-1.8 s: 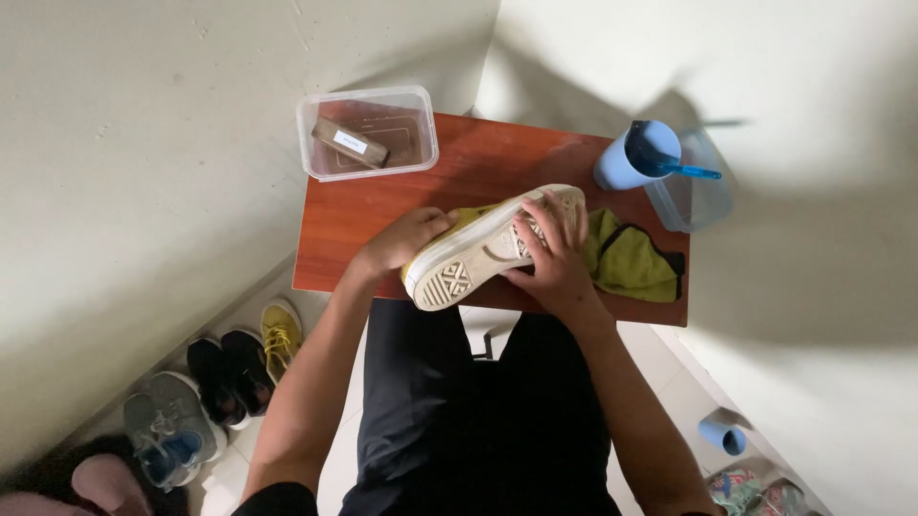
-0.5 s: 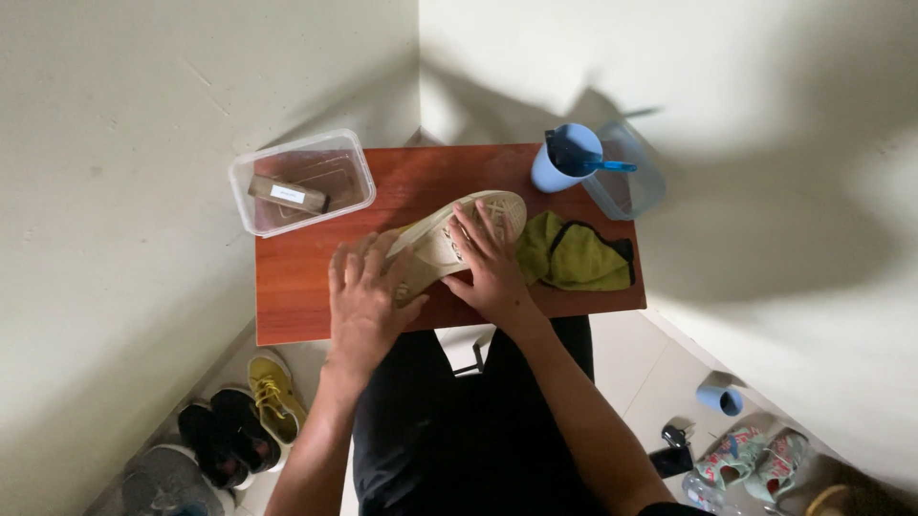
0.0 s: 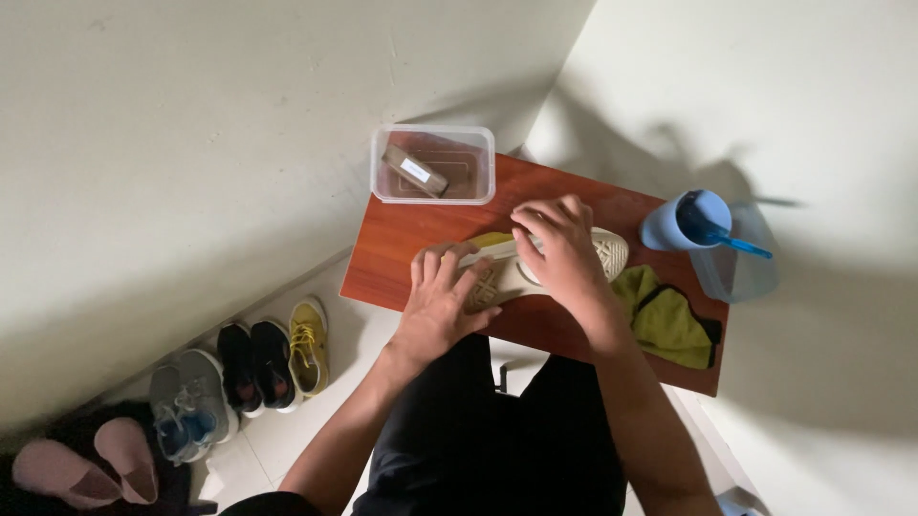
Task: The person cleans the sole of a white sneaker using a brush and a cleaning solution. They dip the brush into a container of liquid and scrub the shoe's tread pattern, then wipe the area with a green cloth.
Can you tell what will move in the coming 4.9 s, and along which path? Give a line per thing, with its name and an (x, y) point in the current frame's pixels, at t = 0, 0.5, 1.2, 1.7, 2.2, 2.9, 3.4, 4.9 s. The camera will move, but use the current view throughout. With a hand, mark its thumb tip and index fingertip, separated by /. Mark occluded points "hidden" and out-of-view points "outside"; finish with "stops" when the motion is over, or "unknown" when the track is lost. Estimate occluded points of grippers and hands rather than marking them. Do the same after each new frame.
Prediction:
yellow sneaker with white sole: (525, 268) (515, 265) (510, 267) (523, 267) (546, 269) (550, 274) (561, 284) (558, 269)
wooden shoe brush with black bristles: (415, 171) (407, 167) (423, 174) (442, 152) (475, 145) (497, 150) (537, 161) (695, 209)
left hand: (494, 313)/(488, 263) (489, 310)/(481, 280) (489, 310)/(473, 264) (499, 314)/(477, 272) (527, 347)/(526, 296) (540, 366)/(547, 309) (523, 366)/(547, 326) (562, 324)/(604, 271)
right hand: (515, 235)/(510, 221) (423, 185)/(429, 167) (441, 182)/(431, 163) (459, 180)/(468, 157) (480, 172)/(487, 141) (503, 170)/(508, 143) (539, 189)/(546, 168) (665, 227)/(680, 191)

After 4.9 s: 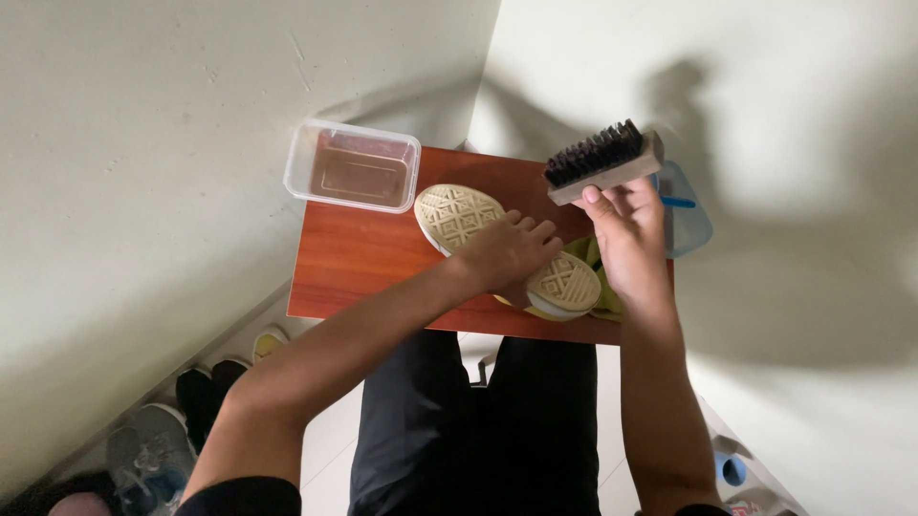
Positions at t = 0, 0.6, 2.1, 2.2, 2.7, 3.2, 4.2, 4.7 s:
yellow sneaker with white sole: (505, 252) (465, 259) (461, 296) (460, 295) (459, 295) (456, 293) (457, 268) (451, 267)
wooden shoe brush with black bristles: (604, 163) (572, 172) (410, 126) (411, 124) (409, 131) (404, 120) (474, 115) (562, 230)
left hand: (517, 305)/(549, 248) (533, 292)/(496, 227) (507, 293)/(501, 285) (503, 293)/(503, 286) (537, 317)/(499, 276) (524, 311)/(499, 271) (523, 294)/(497, 234) (522, 286)/(503, 226)
right hand: (590, 191)/(600, 156) (557, 193)/(568, 159) (408, 152)/(403, 128) (409, 150)/(403, 127) (411, 158)/(409, 123) (406, 146)/(406, 112) (469, 137)/(475, 95) (557, 248)/(575, 210)

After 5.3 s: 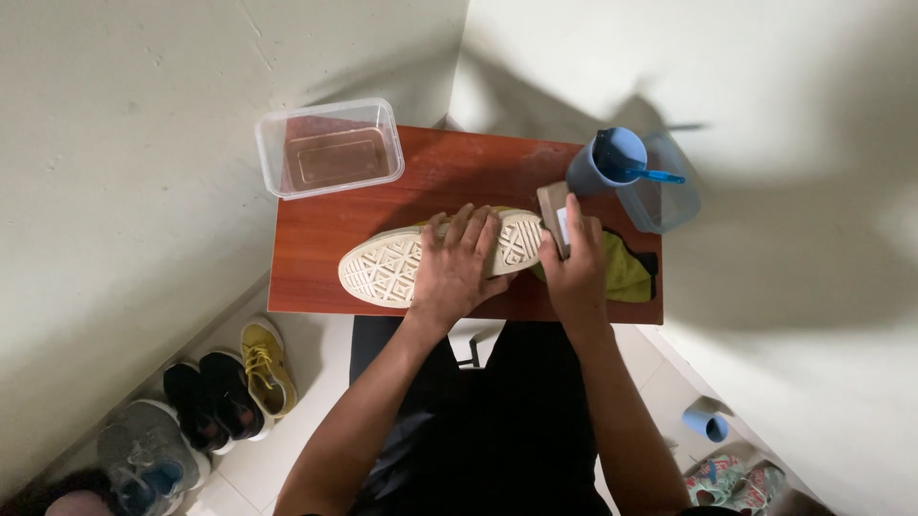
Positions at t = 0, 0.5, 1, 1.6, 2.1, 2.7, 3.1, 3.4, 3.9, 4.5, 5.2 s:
wooden shoe brush with black bristles: (558, 219) (554, 234) (554, 236) (564, 245) (551, 243) (577, 239) (562, 227) (556, 217) (442, 174) stops
green cloth with black trim: (621, 269) (621, 269) (621, 269) (621, 269) (621, 269) (621, 269) (621, 269) (621, 269) (621, 269) (621, 269) (564, 286)
left hand: (510, 281)/(494, 216) (511, 282)/(492, 220) (513, 283)/(493, 221) (504, 287)/(497, 224) (507, 284)/(501, 221) (504, 267)/(495, 205) (501, 260)/(490, 194) (499, 267)/(492, 207) (496, 293)/(506, 241) (501, 284)/(497, 229) (500, 281)/(499, 224)
right hand: (548, 237)/(572, 194) (540, 245)/(572, 208) (540, 243)/(569, 208) (550, 250)/(581, 214) (536, 252)/(566, 219) (566, 248)/(603, 222) (560, 229)/(590, 199) (555, 219)/(582, 191) (429, 185)/(456, 165) (534, 204)/(527, 189) (533, 276)/(556, 256)

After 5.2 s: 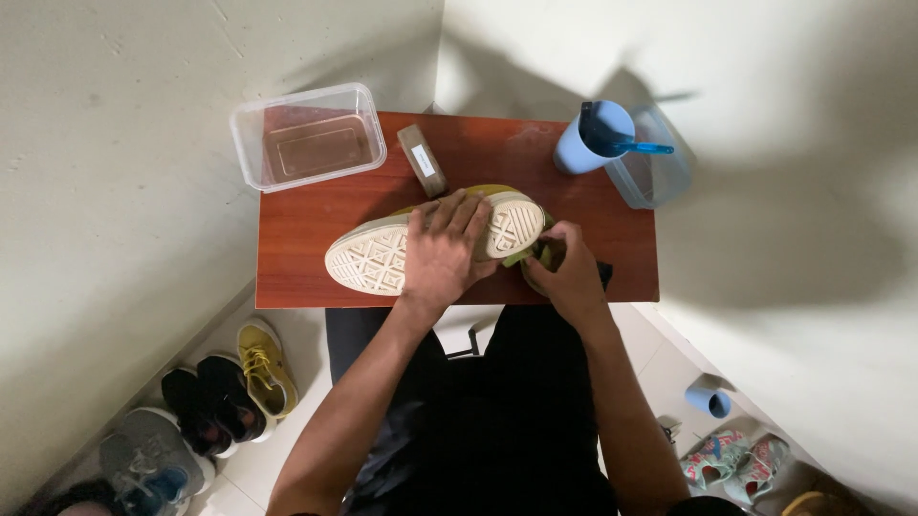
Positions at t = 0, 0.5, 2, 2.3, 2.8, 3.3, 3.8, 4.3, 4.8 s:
yellow sneaker with white sole: (435, 242) (430, 235) (428, 225) (425, 219) (434, 246) (433, 249) (432, 234) stops
wooden shoe brush with black bristles: (422, 159) (422, 159) (422, 159) (422, 159) (422, 159) (418, 151) (496, 124) (506, 203) (535, 192)
green cloth with black trim: (556, 264) (562, 247) (575, 253) (572, 251) (575, 255) (599, 267) stops
left hand: (493, 262)/(488, 203) (494, 250)/(480, 191) (494, 245)/(470, 178) (488, 231)/(462, 166) (495, 265)/(486, 206) (496, 269)/(488, 212) (497, 254)/(476, 196) (501, 246)/(472, 191) (502, 247)/(474, 189)
right hand: (525, 255)/(548, 233) (569, 248)/(568, 235) (557, 229)/(570, 221) (552, 226)/(568, 216) (538, 239)/(556, 217) (417, 165)/(436, 142) (514, 123)/(502, 106) (498, 229)/(508, 184) (528, 214)/(547, 174)

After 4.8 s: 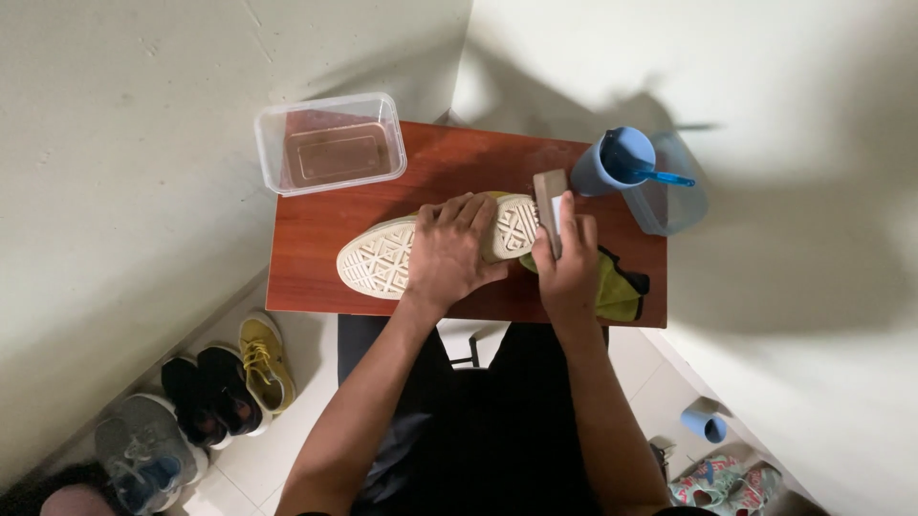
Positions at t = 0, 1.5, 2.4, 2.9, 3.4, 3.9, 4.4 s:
wooden shoe brush with black bristles: (554, 212) (562, 229) (548, 239) (549, 232) (550, 221) (550, 245) (562, 258)
left hand: (515, 263)/(492, 203) (512, 269)/(497, 207) (511, 268)/(495, 205) (513, 269)/(499, 206) (512, 269)/(496, 210) (510, 278)/(500, 218) (505, 277)/(504, 218)
right hand: (544, 232)/(566, 194) (549, 242)/(575, 217) (528, 251)/(555, 223) (535, 249)/(560, 218) (533, 237)/(560, 206) (536, 254)/(564, 226) (542, 264)/(573, 241)

